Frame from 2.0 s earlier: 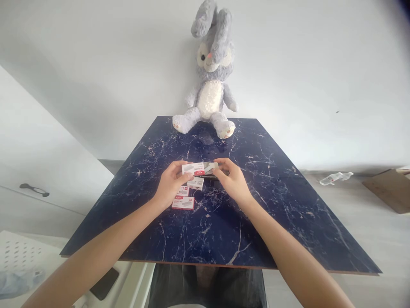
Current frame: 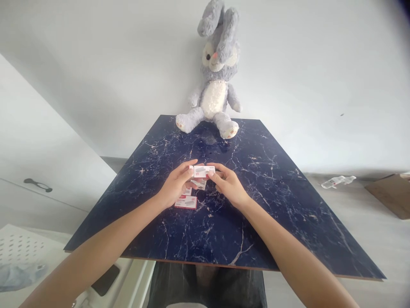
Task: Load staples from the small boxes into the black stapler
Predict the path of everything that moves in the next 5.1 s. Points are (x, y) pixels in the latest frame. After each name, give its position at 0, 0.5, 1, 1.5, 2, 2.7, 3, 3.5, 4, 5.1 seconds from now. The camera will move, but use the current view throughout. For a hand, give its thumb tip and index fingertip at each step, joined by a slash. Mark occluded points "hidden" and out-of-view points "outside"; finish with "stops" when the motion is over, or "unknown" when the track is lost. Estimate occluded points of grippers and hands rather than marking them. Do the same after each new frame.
red and white staple box: (204, 171) (202, 173) (203, 205) (203, 205) (203, 205) (203, 205) (203, 205) (203, 205) (204, 204) (215, 188)
red and white staple box: (186, 202) (186, 202) (186, 202) (186, 202) (186, 202) (186, 202) (186, 202) (186, 202) (186, 202) (205, 208)
red and white staple box: (186, 191) (186, 191) (186, 191) (186, 191) (186, 191) (186, 191) (186, 191) (186, 191) (189, 198) (193, 200)
small white staple box: (199, 183) (199, 183) (199, 183) (199, 183) (199, 183) (199, 183) (199, 183) (199, 183) (201, 184) (235, 171)
strip of silver staples: hidden hidden hidden (237, 168) (221, 174) (223, 174) hidden hidden hidden hidden
left hand: (193, 170)/(197, 161) (192, 172)/(197, 164) (197, 183)/(203, 183) (194, 173)/(197, 165) (193, 172)/(196, 165) (193, 173)/(195, 165) (193, 173)/(194, 165) (196, 184)/(197, 172) (189, 212)/(201, 187) (189, 213)/(206, 192)
right hand: (210, 172)/(206, 167) (205, 180)/(201, 166) (239, 171)/(235, 164) (242, 169)/(240, 170) (226, 174)/(224, 175) (230, 174)/(229, 168) (216, 183)/(223, 161) (218, 179)/(218, 175) (203, 209)/(206, 207) (218, 196)/(213, 186)

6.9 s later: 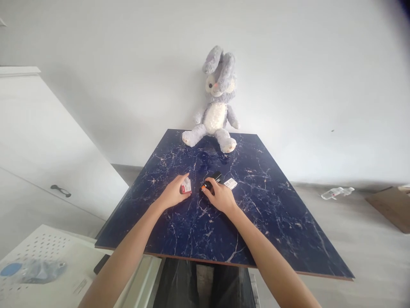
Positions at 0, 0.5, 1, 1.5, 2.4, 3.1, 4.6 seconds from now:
red and white staple box: (186, 185) (192, 183) (200, 187) stops
small white staple box: (231, 184) (231, 184) (231, 184) (230, 182) (203, 177) (261, 166) (261, 166)
left hand: (190, 192)/(191, 172) (194, 194)/(192, 172) (202, 197)/(200, 176) (203, 200)/(204, 174) (198, 199)/(198, 174) (203, 197)/(207, 180) (205, 199)/(206, 184)
right hand: (205, 187)/(207, 180) (205, 190)/(206, 180) (210, 192)/(208, 180) (225, 184)/(226, 177) (206, 167)/(208, 167) (216, 184)/(215, 189) (214, 184)/(215, 189)

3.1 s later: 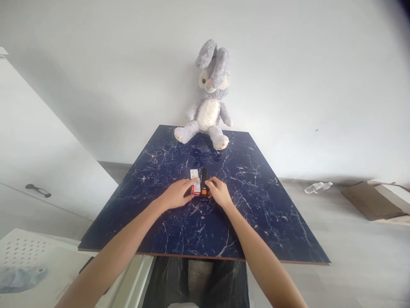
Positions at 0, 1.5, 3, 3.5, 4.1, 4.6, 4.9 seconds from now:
black stapler with orange tip: (204, 182) (203, 183) (264, 169) (263, 170) (263, 170) (263, 166) (261, 166)
red and white staple box: (195, 187) (194, 187) (254, 172) stops
small white staple box: (194, 174) (194, 174) (194, 174) (194, 174) (194, 174) (194, 174) (249, 163)
left hand: (194, 195)/(199, 178) (197, 197)/(198, 182) (250, 180)/(243, 168) (203, 175)/(206, 171) (203, 174)/(206, 171) (188, 169)/(189, 161) (157, 169)/(156, 159)
right hand: (207, 181)/(207, 186) (206, 182)/(207, 186) (269, 172)/(274, 168) (211, 173)/(208, 171) (212, 174)/(209, 172) (258, 166)/(266, 159) (261, 169)/(263, 167)

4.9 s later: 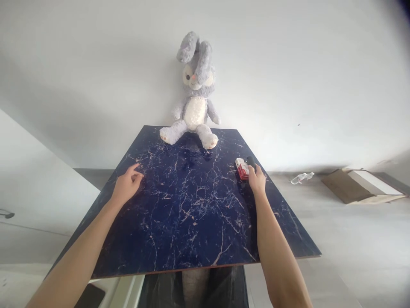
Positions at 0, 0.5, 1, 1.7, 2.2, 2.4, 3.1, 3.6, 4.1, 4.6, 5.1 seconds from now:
black stapler with orange tip: (251, 163) (177, 167) (154, 173) (157, 180) (154, 183) (158, 183) stops
red and white staple box: (243, 170) (170, 175) (146, 177) (138, 173) (136, 170) (143, 166) (158, 196) (159, 183) (161, 182) stops
small white staple box: (240, 162) (170, 166) (149, 167) (151, 161) stops
strip of silver staples: hidden hidden hidden hidden hidden (193, 168) (189, 168) (182, 170) (172, 176) (176, 172) (172, 171)
left hand: (142, 175)/(140, 164) (144, 171)/(141, 163) (154, 182)/(150, 166) (132, 173)/(136, 170) (135, 173)/(135, 168) (137, 170)/(139, 163) (166, 199)/(170, 186) (158, 188)/(165, 176) (156, 189)/(163, 176) (156, 180)/(158, 175) (157, 181)/(158, 179)
right hand: (251, 166)/(253, 164) (178, 170)/(180, 166) (162, 163)/(159, 160) (184, 178)/(182, 176) (186, 180)/(184, 179) (193, 167)/(194, 166) (190, 167)/(192, 165) (182, 171)/(185, 166) (171, 178)/(172, 173) (178, 171)/(180, 169) (176, 174)/(176, 171)

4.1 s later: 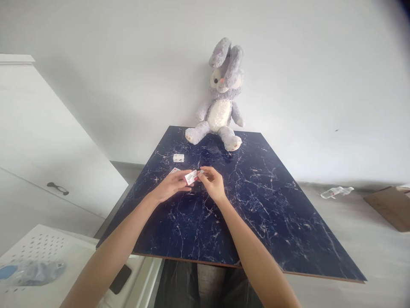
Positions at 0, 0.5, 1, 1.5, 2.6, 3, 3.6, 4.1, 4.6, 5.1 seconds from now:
black stapler with orange tip: (197, 176) (197, 176) (197, 176) (197, 176) (197, 176) (197, 176) (192, 175) (191, 174) stops
red and white staple box: (191, 177) (190, 174) (191, 175) (191, 175) (191, 175) (181, 173) (151, 174) (152, 173) hidden hidden
left hand: (187, 183)/(192, 172) (186, 175)/(187, 170) (186, 176)/(186, 174) (186, 177)/(188, 172) (191, 179)/(190, 171) (182, 170)/(183, 164) (175, 173)/(174, 163) (177, 175)/(180, 166) (169, 169)/(170, 165) (180, 163)/(182, 156)
right hand: (200, 175)/(200, 170) (206, 169)/(207, 167) (205, 171)/(204, 168) (203, 170)/(200, 167) (202, 171)/(202, 170) (192, 180)/(191, 169) (208, 178)/(210, 171) (199, 180)/(205, 167) (199, 181)/(202, 169) (194, 179)/(201, 162)

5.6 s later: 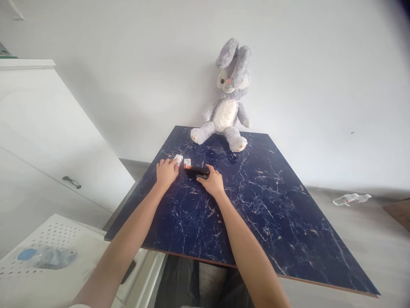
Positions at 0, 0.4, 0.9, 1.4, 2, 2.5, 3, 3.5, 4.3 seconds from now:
black stapler with orange tip: (197, 172) (204, 167) (203, 168) (199, 170) (199, 167) (199, 168) (198, 168) (201, 171) (228, 189)
red and white staple box: (187, 163) (189, 162) (192, 174) (187, 176) (187, 176) (189, 175) (188, 175) (190, 180) hidden
small white staple box: (178, 159) (182, 155) (187, 166) (186, 162) (180, 163) (184, 162) (184, 162) (184, 164) (221, 201)
left hand: (176, 165)/(177, 159) (189, 166)/(190, 160) (192, 179)/(194, 173) (189, 169)/(190, 161) (167, 157)/(169, 152) (189, 175)/(188, 162) (190, 174)/(188, 162) (193, 177)/(192, 165) (214, 186)/(217, 177)
right hand: (198, 178)/(206, 165) (204, 173)/(211, 165) (203, 174)/(207, 172) (201, 177)/(205, 163) (228, 168)/(229, 163) (203, 175)/(207, 163) (204, 174)/(207, 167) (205, 177)/(210, 163) (244, 202)/(242, 199)

